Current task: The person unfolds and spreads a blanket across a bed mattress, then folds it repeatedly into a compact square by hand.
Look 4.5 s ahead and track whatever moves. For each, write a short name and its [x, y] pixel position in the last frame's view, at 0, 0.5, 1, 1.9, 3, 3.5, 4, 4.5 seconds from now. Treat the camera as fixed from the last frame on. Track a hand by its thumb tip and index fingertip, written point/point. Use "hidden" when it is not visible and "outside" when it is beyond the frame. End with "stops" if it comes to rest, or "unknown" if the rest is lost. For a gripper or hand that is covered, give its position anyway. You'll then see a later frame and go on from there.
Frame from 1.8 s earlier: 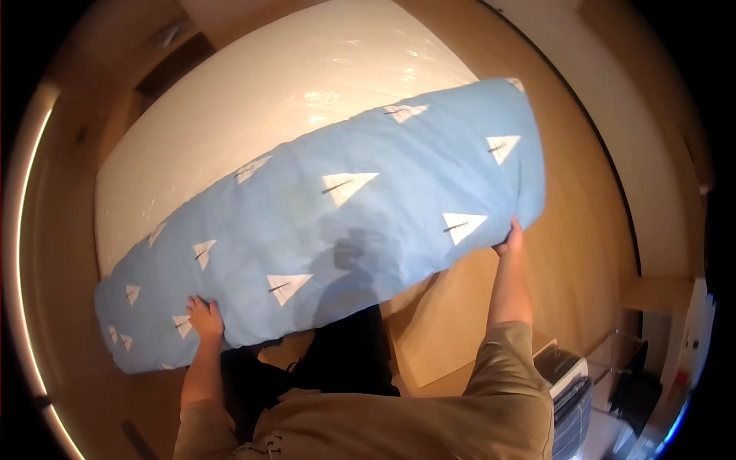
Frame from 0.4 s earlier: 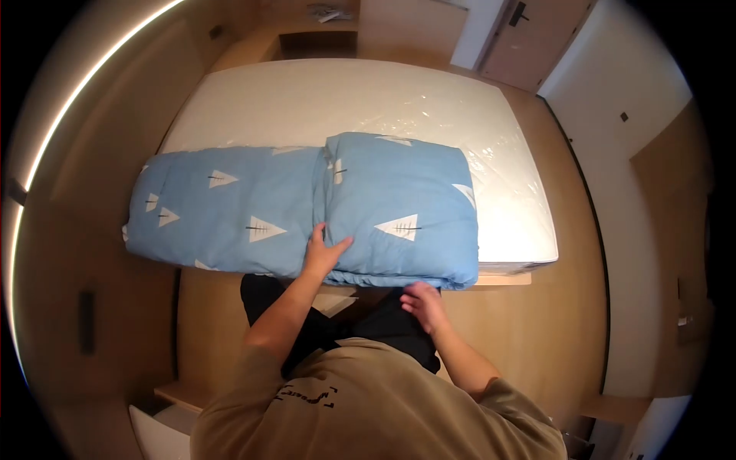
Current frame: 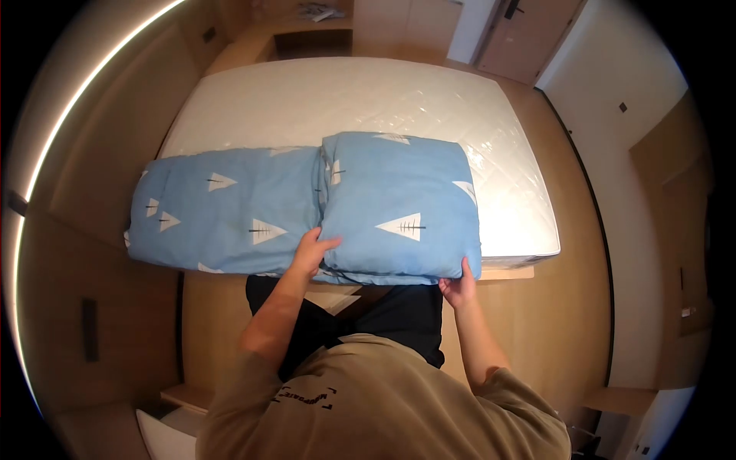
blue blanket with white tree pattern: [311, 209] [313, 211] [310, 208] [314, 203] [327, 201] [322, 206] [315, 211] [317, 213]
left hand: [337, 241]/[337, 236] [331, 253]/[329, 245] [334, 186]/[327, 196] [361, 194]/[354, 187] [365, 190]/[340, 184] [376, 240]/[368, 211] [360, 274]/[343, 243] [346, 260]/[332, 250]
right hand: [466, 256]/[450, 261] [479, 258]/[493, 264] [450, 225]/[476, 213] [464, 207]/[478, 217] [434, 220]/[460, 202] [431, 227]/[458, 206] unknown

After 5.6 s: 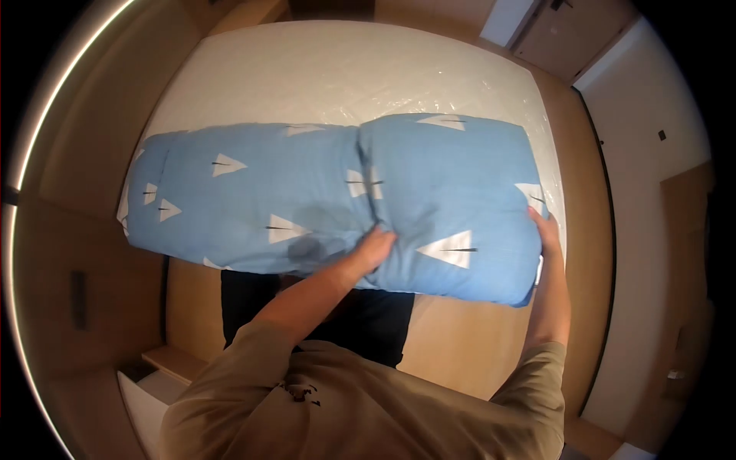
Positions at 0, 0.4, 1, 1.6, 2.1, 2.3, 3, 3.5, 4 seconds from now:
blue blanket with white tree pattern: [343, 205] [375, 216] [395, 216] [365, 216] [358, 221] [359, 221] [357, 221] [365, 215] [362, 215]
left hand: [390, 240]/[390, 234] [436, 203]/[428, 204] [419, 141]/[411, 146] [433, 209]/[427, 200] [435, 207]/[438, 206] [443, 222]/[440, 226] [411, 211]/[408, 212] [421, 178]/[413, 180] [418, 180]/[412, 185]
right hand: [526, 214]/[529, 210] [454, 286]/[476, 249] [441, 302]/[441, 275] [452, 297]/[458, 273] [419, 300]/[438, 279] [422, 289]/[437, 280] [419, 293]/[432, 272] [425, 293]/[426, 274] [405, 309]/[413, 288]

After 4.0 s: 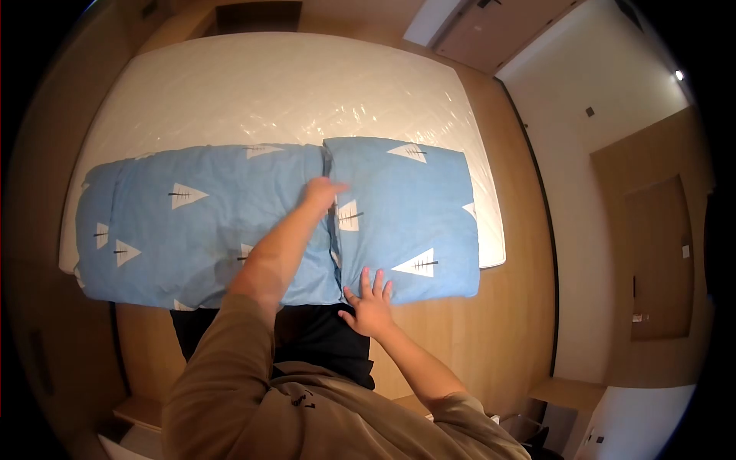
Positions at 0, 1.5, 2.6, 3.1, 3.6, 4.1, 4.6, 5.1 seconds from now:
blue blanket with white tree pattern: [287, 224] [283, 236] [306, 224] [316, 218] [300, 218] [307, 229] [321, 257] [336, 239]
left hand: [342, 181]/[336, 187] [346, 284]/[344, 281] [354, 171]/[346, 169] [345, 140]/[340, 137] [359, 264]/[348, 257] [348, 263]/[334, 262] [385, 303]/[396, 268] [371, 293]/[389, 263]
right hand: [345, 314]/[349, 292] [397, 280]/[380, 282] [378, 283]/[365, 277] [376, 285]/[365, 282] [368, 282]/[354, 276] [378, 311]/[378, 309] [453, 297]/[481, 273] [463, 283]/[477, 277]

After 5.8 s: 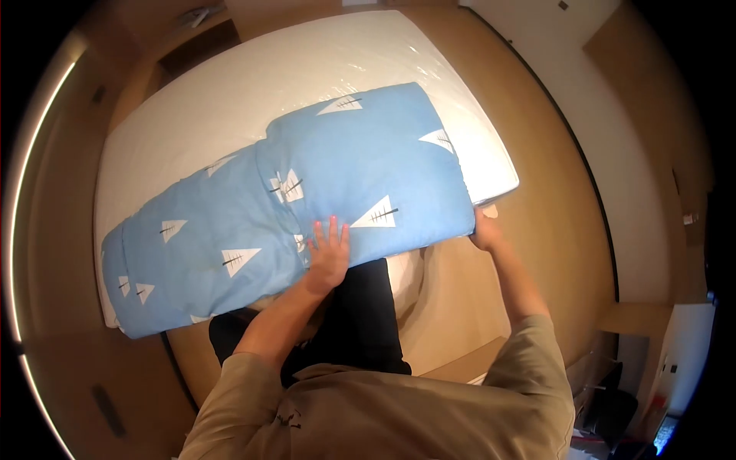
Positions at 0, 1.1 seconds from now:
left hand: [338, 250]/[342, 226] [345, 209]/[309, 184]
right hand: [474, 229]/[477, 211] [435, 180]/[452, 161]

